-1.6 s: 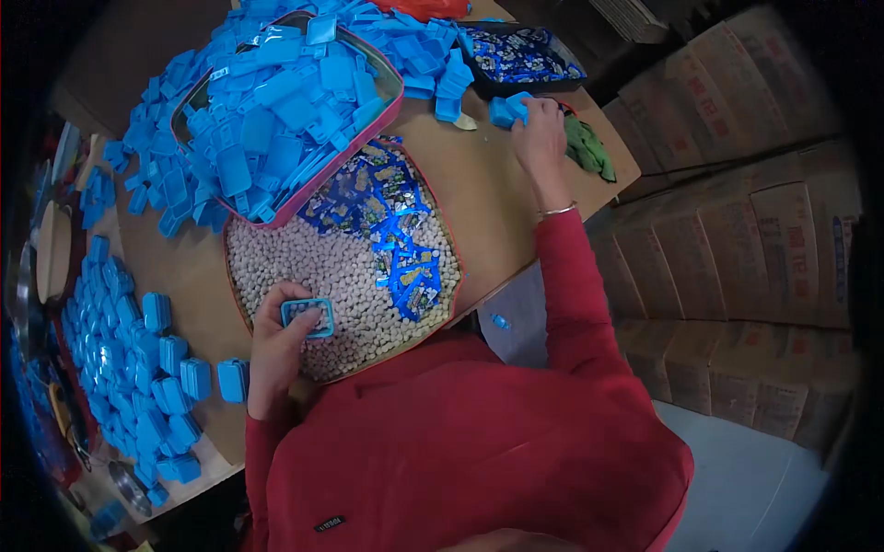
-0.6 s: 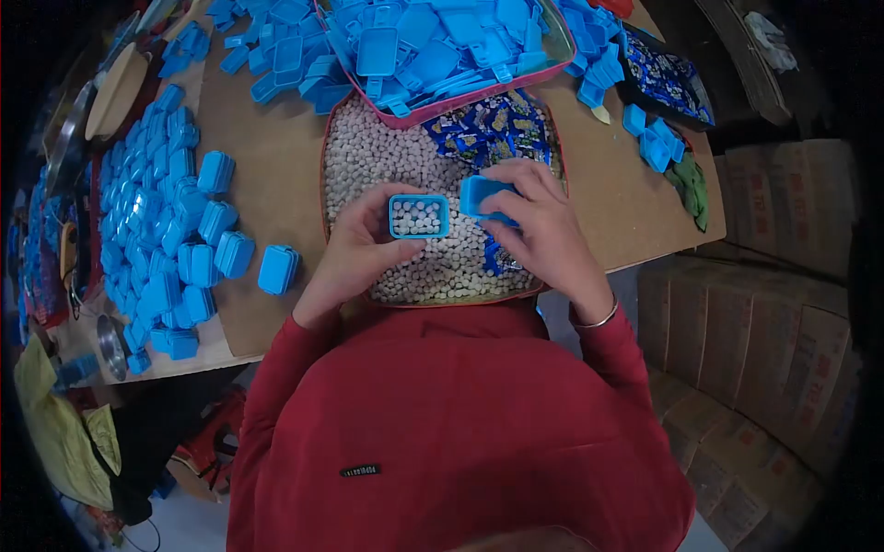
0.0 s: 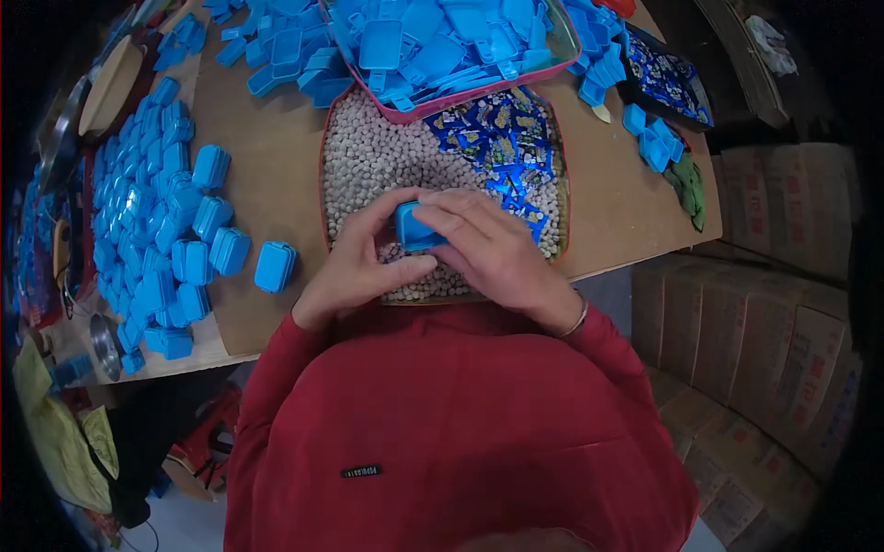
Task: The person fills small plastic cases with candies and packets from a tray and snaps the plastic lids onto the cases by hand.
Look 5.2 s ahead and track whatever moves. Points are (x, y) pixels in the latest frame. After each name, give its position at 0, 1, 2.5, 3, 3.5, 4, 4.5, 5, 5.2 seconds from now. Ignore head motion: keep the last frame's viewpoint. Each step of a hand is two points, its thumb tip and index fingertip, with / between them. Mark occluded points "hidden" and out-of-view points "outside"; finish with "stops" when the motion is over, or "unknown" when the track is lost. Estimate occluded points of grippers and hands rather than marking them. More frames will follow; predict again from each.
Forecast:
blue plastic case: (417, 232) (414, 213) (401, 217) (407, 212) (395, 218) (415, 218) (419, 228) stops
blue plastic insert tray: (421, 225) (414, 207) (405, 224) (409, 218) (398, 221) (429, 213) (440, 215) (424, 219) (416, 222)
blue foil packet: hidden (474, 199) (406, 220) hidden hidden hidden hidden hidden hidden
blue foil packet: hidden hidden hidden (417, 212) (401, 217) (427, 211) (446, 209) (422, 217) (416, 227)
left hand: (425, 248)/(428, 198) (411, 207)/(419, 184) (405, 206)/(414, 194) (383, 195)/(406, 180) (387, 204)/(401, 179) (416, 248)/(417, 189) (430, 264)/(435, 203) (425, 250)/(425, 199) (418, 232)/(422, 201)
right hand: (437, 251)/(420, 210) (496, 190)/(493, 194) (550, 176)/(551, 168) (440, 212)/(447, 198) (420, 256)/(413, 222) (450, 237)/(439, 219) (466, 243)/(460, 218) (450, 243)/(431, 208) (432, 232)/(430, 200)

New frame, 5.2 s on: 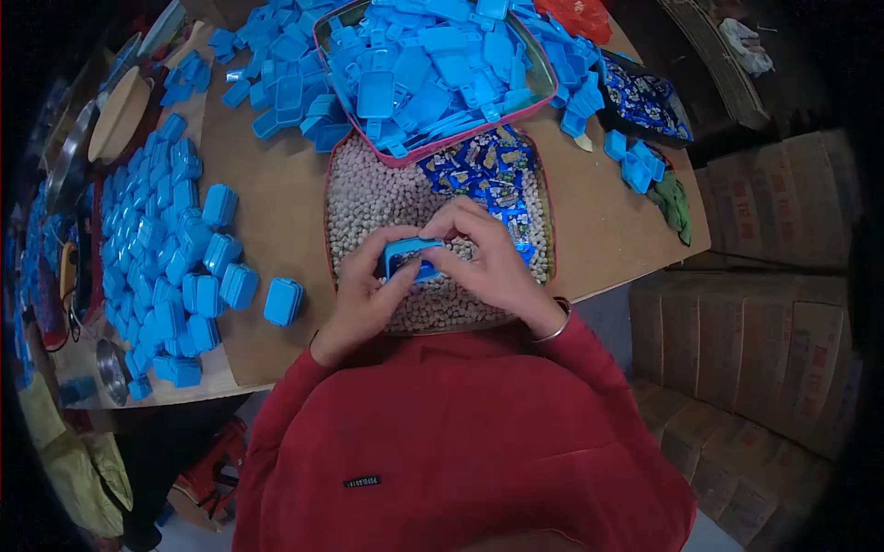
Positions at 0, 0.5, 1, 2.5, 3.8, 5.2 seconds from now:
blue plastic case: (413, 261) (399, 253) (406, 275) (408, 261) (398, 264) (384, 275)
blue foil packet: (413, 262) (397, 251) hidden hidden hidden hidden
blue plastic lid with tabs: hidden hidden (458, 204) (401, 255) (405, 254) (385, 259)
left hand: (416, 267)/(418, 239) (401, 253)/(408, 227) (405, 284)/(389, 234) (416, 282)/(412, 228) (425, 267)/(410, 236) (409, 274)/(392, 243)
right hand: (428, 266)/(425, 237) (489, 88)/(499, 65) (484, 221)/(482, 203) (423, 281)/(409, 257) (407, 280)/(418, 234) (419, 259)/(420, 256)

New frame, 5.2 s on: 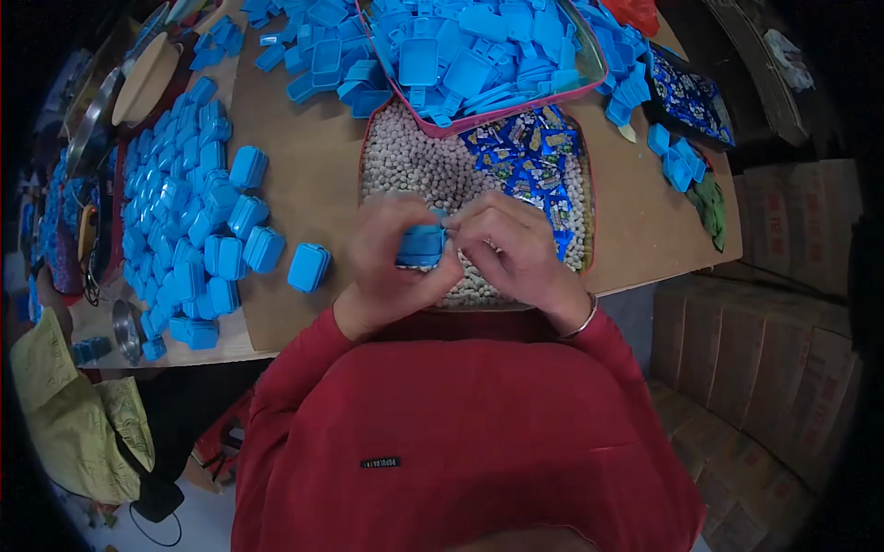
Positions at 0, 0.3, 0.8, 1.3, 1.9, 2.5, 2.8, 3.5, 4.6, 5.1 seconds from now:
blue plastic case: (420, 247) (246, 163) hidden hidden hidden hidden hidden hidden hidden hidden
blue plastic case: (326, 62) (326, 62) (326, 62) (366, 167) (446, 242) (463, 253) (451, 234) (446, 235) (446, 249) (448, 248)
handful of white candies: hidden hidden hidden (484, 254) (443, 242) (457, 249) (447, 235) (442, 236) hidden hidden
blue plastic insert tray: hidden hidden hidden hidden hidden hidden hidden (618, 174) (453, 243) (444, 232)
left hand: (446, 248)/(432, 213) (258, 172)/(243, 157) (299, 104)/(297, 77) (337, 170)/(381, 150) (442, 263)/(443, 188) (456, 264)/(467, 229) (450, 255)/(451, 216) (447, 268)/(450, 217) (450, 262)/(451, 220) (445, 263)/(443, 217)
right hand: (458, 233)/(460, 230) (521, 214)/(521, 205) (445, 283)/(432, 248) (482, 261)/(478, 254) (500, 266)/(492, 248) (483, 260)/(478, 246) (560, 208)/(559, 200) (619, 196)/(623, 192) (481, 270)/(483, 261) (470, 279)/(470, 263)

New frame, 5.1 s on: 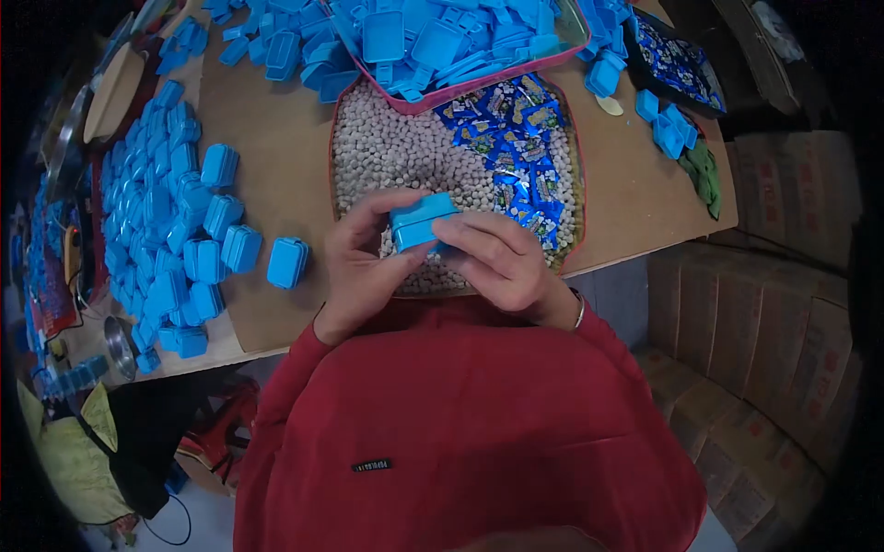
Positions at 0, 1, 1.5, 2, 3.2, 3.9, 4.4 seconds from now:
blue plastic case: (425, 232) (417, 216) (441, 219) (417, 216) (400, 207) (425, 214) (424, 215)
blue plastic insert tray: (421, 214) (416, 210) (441, 215) (417, 214) (400, 206) hidden hidden
blue foil packet: hidden (543, 193) (447, 216) (417, 214) hidden hidden hidden
blue foil packet: hidden hidden hidden (479, 185) (400, 204) hidden hidden
blue plastic lid with tabs: hidden hidden hidden hidden (482, 177) (423, 207) (423, 208)
left hand: (426, 247)/(418, 198) (412, 204)/(416, 193) (423, 202)/(439, 184) (427, 213)/(424, 188) (413, 197)/(408, 180) (437, 238)/(432, 181) (438, 238)/(432, 181)
right hand: (454, 262)/(451, 245) (546, 206)/(551, 197) (467, 209)/(472, 187) (501, 186)/(507, 176) (517, 182)/(520, 166) (453, 235)/(439, 207) (453, 237)/(436, 210)

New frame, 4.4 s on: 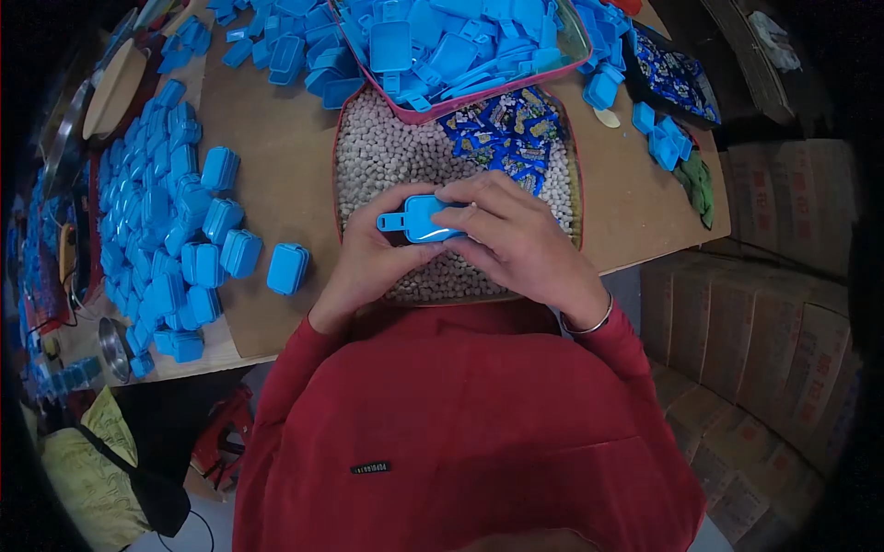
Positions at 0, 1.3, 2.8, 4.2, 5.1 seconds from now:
blue plastic case: (430, 225) (408, 209) (377, 243) hidden hidden
blue plastic lid with tabs: (428, 218) (415, 193) (379, 214) hidden hidden
blue plastic case: (286, 58) (286, 58) (286, 58) (255, 68) (397, 192)
left hand: (442, 248)/(437, 191) (431, 228)/(418, 173) (408, 232)/(377, 200) (266, 78)/(242, 52) (406, 219)/(388, 153)
right hand: (457, 247)/(443, 221) (414, 234)/(436, 179) (413, 223)/(409, 213) (465, 262)/(462, 253) (482, 262)/(476, 252)

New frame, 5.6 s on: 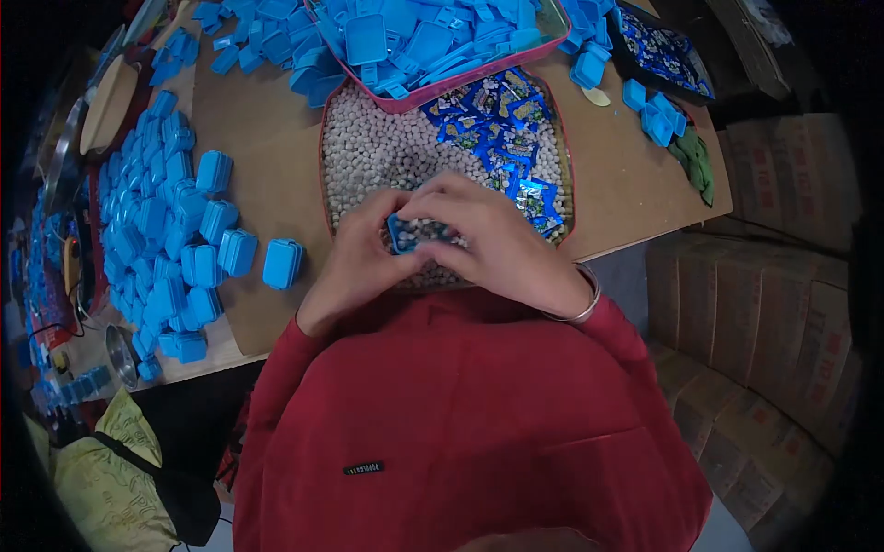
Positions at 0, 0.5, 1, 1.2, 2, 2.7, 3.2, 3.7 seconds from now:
blue plastic case: (412, 233) (417, 222) (405, 211) (391, 212) (411, 195) (411, 193) (419, 186) (420, 172)
handful of white candies: (423, 230) (413, 226) (397, 214) (391, 215) (403, 198) (406, 198) (408, 187) (413, 179)
blue plastic insert tray: (634, 95) (634, 95) (636, 89) (608, 97) (597, 135) (594, 141) (591, 154) (591, 154)
blue plastic insert tray: (587, 69) (587, 69) (587, 69) (587, 69) (587, 69) (587, 69) (594, 66) (571, 119)
left hand: (421, 252)/(420, 209) (423, 252)/(419, 201) (411, 234)/(408, 193) (410, 210)/(405, 187) (425, 193)/(419, 181) (392, 172)/(409, 170) (423, 196)/(416, 169) (430, 212)/(423, 156)
right hand: (434, 236)/(417, 216) (530, 195)/(535, 190) (630, 90)/(639, 88) (607, 101)/(618, 94) (591, 142)/(606, 130) (592, 147)/(597, 118) (580, 67)/(609, 67) (562, 142)/(568, 102)

